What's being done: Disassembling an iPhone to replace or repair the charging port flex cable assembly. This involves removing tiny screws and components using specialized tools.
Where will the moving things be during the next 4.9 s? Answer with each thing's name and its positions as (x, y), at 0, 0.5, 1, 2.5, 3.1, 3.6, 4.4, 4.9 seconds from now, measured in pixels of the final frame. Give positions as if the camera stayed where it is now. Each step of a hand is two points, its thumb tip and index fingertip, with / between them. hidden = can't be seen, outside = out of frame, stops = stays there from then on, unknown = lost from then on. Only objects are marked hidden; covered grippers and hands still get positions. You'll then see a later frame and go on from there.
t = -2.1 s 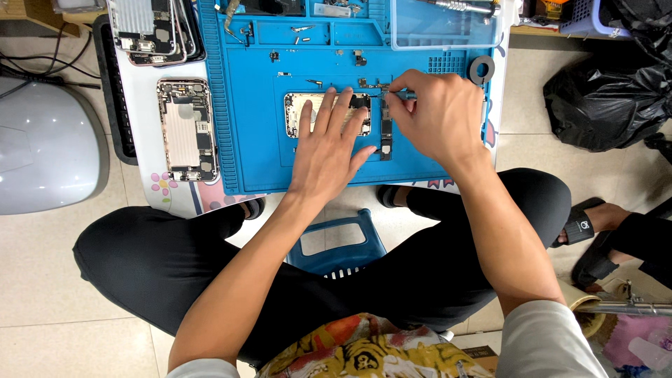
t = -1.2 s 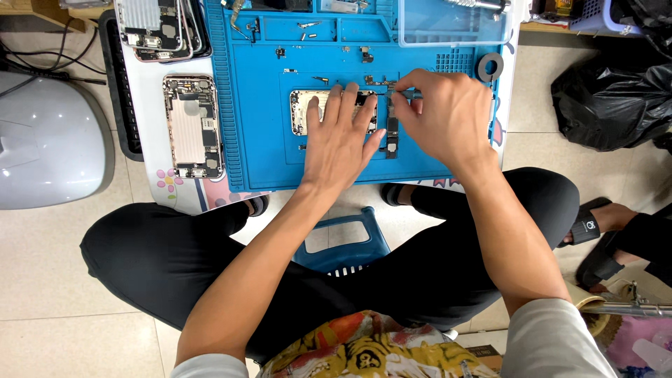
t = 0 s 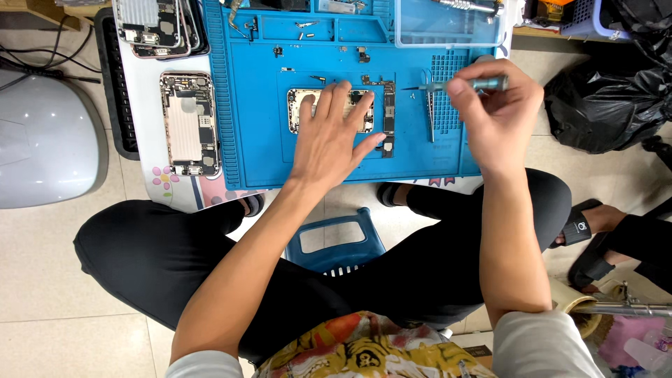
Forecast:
blue precision screwdriver: (462, 85) (475, 77) (479, 83) (450, 94) (441, 97) (372, 139) (379, 176) (381, 172)
left hand: (383, 134)/(367, 92) (379, 135)/(361, 109) (350, 126)/(345, 119) (321, 156)/(328, 167) (324, 154)/(329, 162) (316, 151)/(319, 160) (326, 148)/(324, 152) (329, 151)/(331, 161)
right hand: (453, 78)/(457, 82) (504, 62)/(465, 71) (483, 66)/(461, 82) (449, 81)/(425, 92) (436, 87)/(407, 99) (357, 138)/(357, 145) (360, 168)/(355, 170) (364, 166)/(357, 164)

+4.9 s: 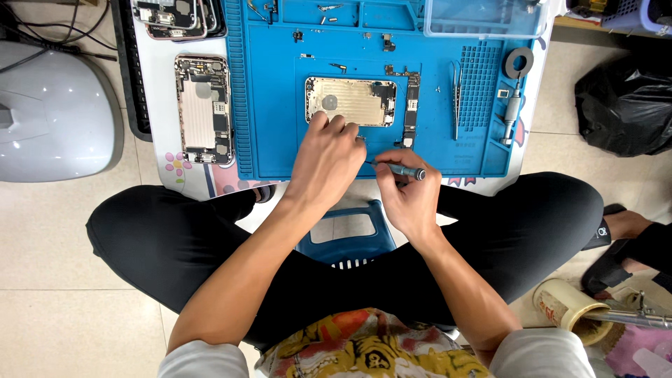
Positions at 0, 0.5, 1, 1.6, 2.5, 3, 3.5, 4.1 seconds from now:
blue precision screwdriver: (400, 170) (404, 165) (435, 155) (489, 65) (515, 101) (489, 89) (495, 91) (480, 96)
left hand: (346, 145)/(347, 155) (349, 146)/(351, 155) (360, 136)/(358, 142) (396, 77)/(396, 85) (386, 97)/(402, 98) (388, 82)/(402, 86) stops
right hand: (383, 163)/(375, 160) (389, 161)/(380, 155) (416, 144)/(405, 141) (463, 56)/(450, 60) (477, 93)/(464, 89) (461, 79)/(449, 84) (466, 77)/(451, 86) (438, 84)/(433, 85)

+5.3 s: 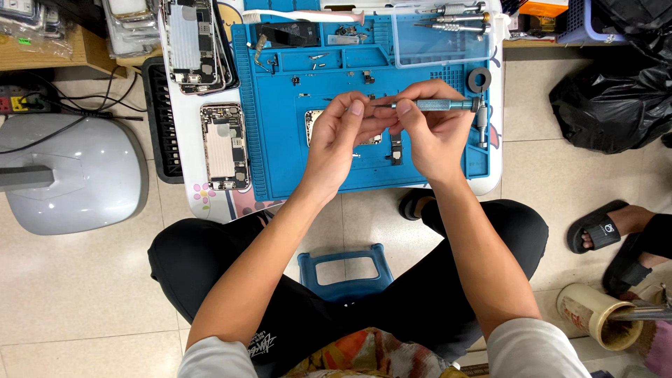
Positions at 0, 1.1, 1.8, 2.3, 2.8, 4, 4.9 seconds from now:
blue precision screwdriver: (434, 105) (429, 104) (430, 104) (434, 103) (443, 109) (406, 118) (403, 121)
left hand: (360, 105)/(373, 103) (366, 108)/(377, 103) (367, 108)/(377, 104) (362, 108)/(373, 104) (372, 148)/(364, 136) (374, 163)/(367, 132) (370, 158)/(367, 133)
right hand: (401, 99)/(398, 102) (402, 98)/(397, 102) (403, 99)/(400, 103) (405, 96)/(404, 100) (441, 99)/(418, 108) (391, 115)/(398, 115) (387, 117)/(395, 117)

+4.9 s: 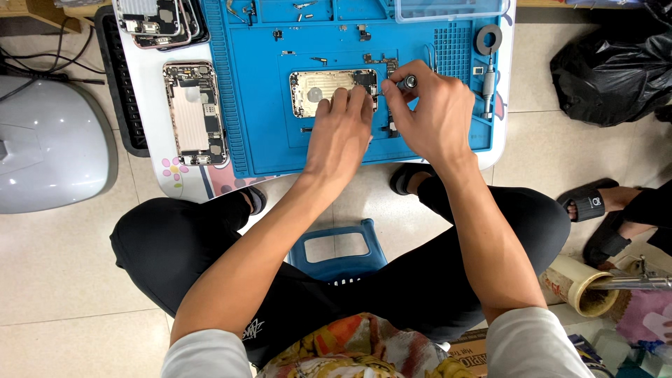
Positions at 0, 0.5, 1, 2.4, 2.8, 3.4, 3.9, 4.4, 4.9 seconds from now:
blue precision screwdriver: (403, 85) (400, 87) hidden (386, 95) (385, 94) (386, 93) (384, 94) hidden hidden
right hand: (385, 81)/(394, 81) (383, 85)/(391, 87) (391, 80)/(388, 76) (386, 98)/(394, 82) (383, 98)/(397, 87) (383, 95)/(391, 75) (385, 99)/(398, 85) (376, 96)/(407, 104) (383, 95)/(398, 89)

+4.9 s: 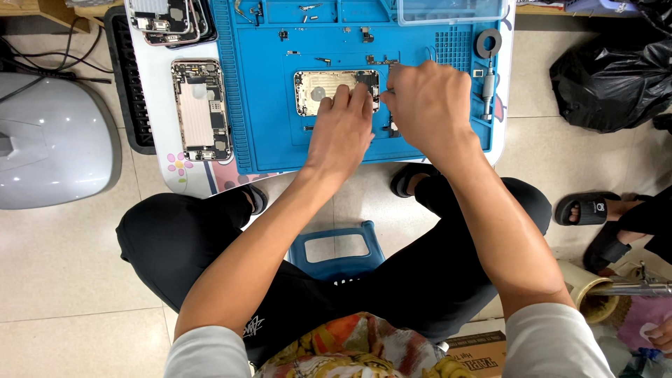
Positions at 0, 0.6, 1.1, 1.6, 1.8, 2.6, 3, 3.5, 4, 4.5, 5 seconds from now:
blue precision screwdriver: hidden hidden (386, 90) (389, 94) (389, 94) (400, 91) (462, 46) (511, 36) (491, 88) (484, 84) (475, 91)
left hand: (373, 135)/(360, 104) (373, 133)/(360, 104) (370, 130)/(360, 109) (374, 135)/(360, 108) (373, 134)/(360, 107) (376, 137)/(364, 97) (379, 136)/(366, 93) (383, 131)/(369, 94) (391, 122)/(360, 84) (386, 122)/(359, 85) (384, 122)/(356, 82)
right hand: (385, 95)/(400, 90) (380, 89)/(405, 103) (381, 94)/(396, 88) (388, 99)/(396, 88) (383, 97)/(401, 90) (390, 87)/(400, 83) (445, 42)/(451, 31) (515, 51)/(516, 46) (487, 77)/(500, 83) (466, 78)/(497, 90) (464, 83)/(494, 86)

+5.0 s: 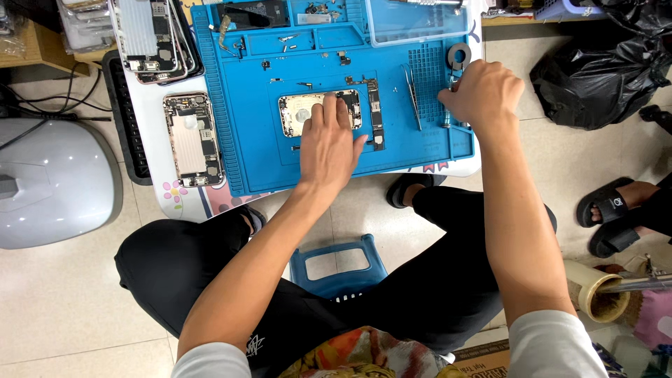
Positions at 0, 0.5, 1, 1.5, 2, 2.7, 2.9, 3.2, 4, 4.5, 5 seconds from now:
curved metal tweezers: (413, 97) (413, 97) (411, 99) (406, 131) (362, 147) (358, 147) (358, 146) (363, 145) (381, 122) (384, 104) (369, 102)
tiny silver metal bracket: hidden hidden hidden (335, 143) (335, 143) (335, 143) (335, 141) (341, 134) (362, 113) (366, 100) (352, 105)
left hand: (367, 137)/(337, 102) (359, 135)/(335, 106) (350, 142)/(333, 126) (316, 150)/(320, 153) (315, 152)/(319, 144) (317, 149)/(323, 140) (323, 149)/(324, 141) (326, 142)/(327, 144) (357, 113)/(363, 110) (346, 106)/(348, 99) (346, 143)/(341, 122)
right hand: (442, 94)/(470, 95) (413, 84)/(432, 79) (414, 90)/(419, 93) (403, 132)/(408, 127) (363, 146)/(367, 146) (356, 145)/(363, 145) (356, 142)/(364, 145) (360, 139)/(365, 143) (359, 119)/(358, 103) (369, 109)/(367, 94) (362, 114)/(359, 97)

